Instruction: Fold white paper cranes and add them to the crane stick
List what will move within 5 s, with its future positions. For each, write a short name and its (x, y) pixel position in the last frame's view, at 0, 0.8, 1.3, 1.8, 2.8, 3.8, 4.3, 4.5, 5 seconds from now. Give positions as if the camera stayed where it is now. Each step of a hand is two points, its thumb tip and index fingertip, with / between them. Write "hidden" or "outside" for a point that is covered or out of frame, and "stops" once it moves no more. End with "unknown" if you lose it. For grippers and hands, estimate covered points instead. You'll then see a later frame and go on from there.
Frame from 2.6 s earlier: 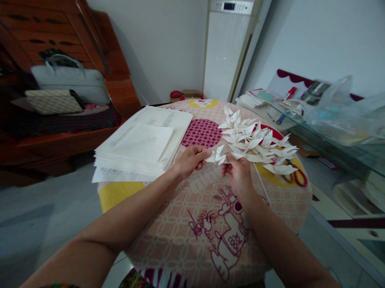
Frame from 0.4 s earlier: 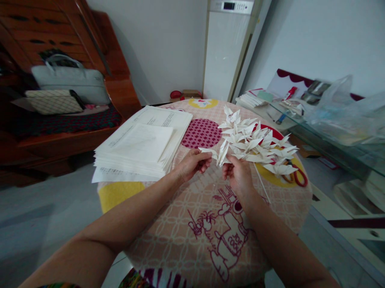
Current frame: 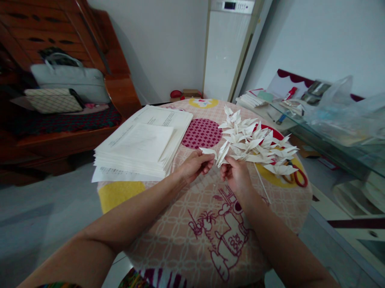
left hand: (217, 155)/(211, 164) (213, 154)/(208, 162) (215, 153)/(210, 165) (215, 149)/(204, 163) (214, 149)/(208, 164) (213, 148)/(206, 162) (211, 146)/(204, 158) stops

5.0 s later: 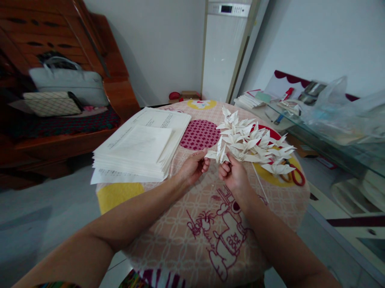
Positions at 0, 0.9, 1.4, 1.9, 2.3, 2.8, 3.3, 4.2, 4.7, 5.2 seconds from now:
white paper crane: (219, 154) (222, 152) (222, 152) (221, 157) (211, 152) (217, 155) (216, 158) (215, 160) (215, 160) (216, 165)
left hand: (207, 149)/(205, 158) (206, 145)/(206, 158) (201, 142)/(203, 147) (208, 152)/(208, 151) (202, 145)/(197, 151) (215, 156)/(212, 158) (216, 157)/(212, 162) (213, 153)/(212, 160) (216, 158)/(212, 160) (215, 159)/(212, 159)
right hand: (226, 150)/(229, 164) (231, 147)/(233, 159) (232, 148)/(234, 161) (226, 152)/(232, 162) (227, 149)/(224, 156) (224, 156)/(216, 154) (221, 158)/(216, 159) (220, 161)/(214, 164) stops

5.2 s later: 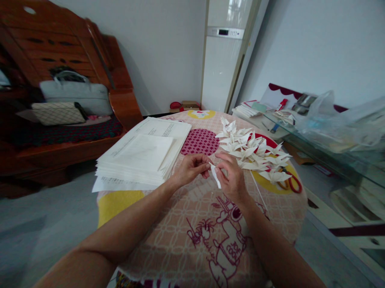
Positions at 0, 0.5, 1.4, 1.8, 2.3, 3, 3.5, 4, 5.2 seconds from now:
white paper crane: (215, 173) (215, 176) (215, 179) (218, 177) (219, 179) (220, 180) (218, 172) (216, 165) (214, 164)
left hand: (214, 166)/(211, 167) (215, 166)/(211, 169) (216, 169)/(213, 172) (215, 167)/(213, 171) (217, 168)/(213, 172) (219, 168)/(213, 171) (217, 163)/(213, 175) (207, 154)/(204, 165) (212, 158)/(207, 172)
right hand: (218, 168)/(216, 170) (218, 168)/(214, 168) (219, 169)/(215, 171) (219, 168)/(217, 169) (218, 169)/(217, 170) (217, 170)/(216, 172) (223, 167)/(218, 171) (244, 159)/(244, 150) (221, 161)/(221, 174)

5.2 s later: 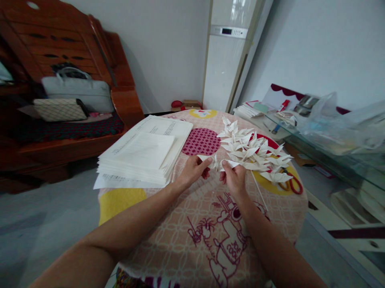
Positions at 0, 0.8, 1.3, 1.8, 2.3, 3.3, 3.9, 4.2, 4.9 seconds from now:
white paper crane: (216, 164) (215, 164) (216, 163) (217, 163) (217, 162) (221, 161) (221, 159) (222, 160) (216, 153)
left hand: (214, 157)/(209, 171) (213, 159)/(206, 165) (212, 154)/(211, 168) (215, 156)/(207, 171) (214, 153)/(208, 167) (216, 158)/(212, 167) (211, 161)/(212, 164) (212, 161)/(212, 164) (207, 157)/(207, 161)
right hand: (223, 161)/(222, 173) (222, 161)/(221, 171) (223, 160)/(220, 167) (219, 160)/(219, 170) (221, 158)/(223, 172) (223, 157)/(225, 171) (227, 155)/(228, 169) (228, 156)/(231, 170) (233, 162)/(237, 146)

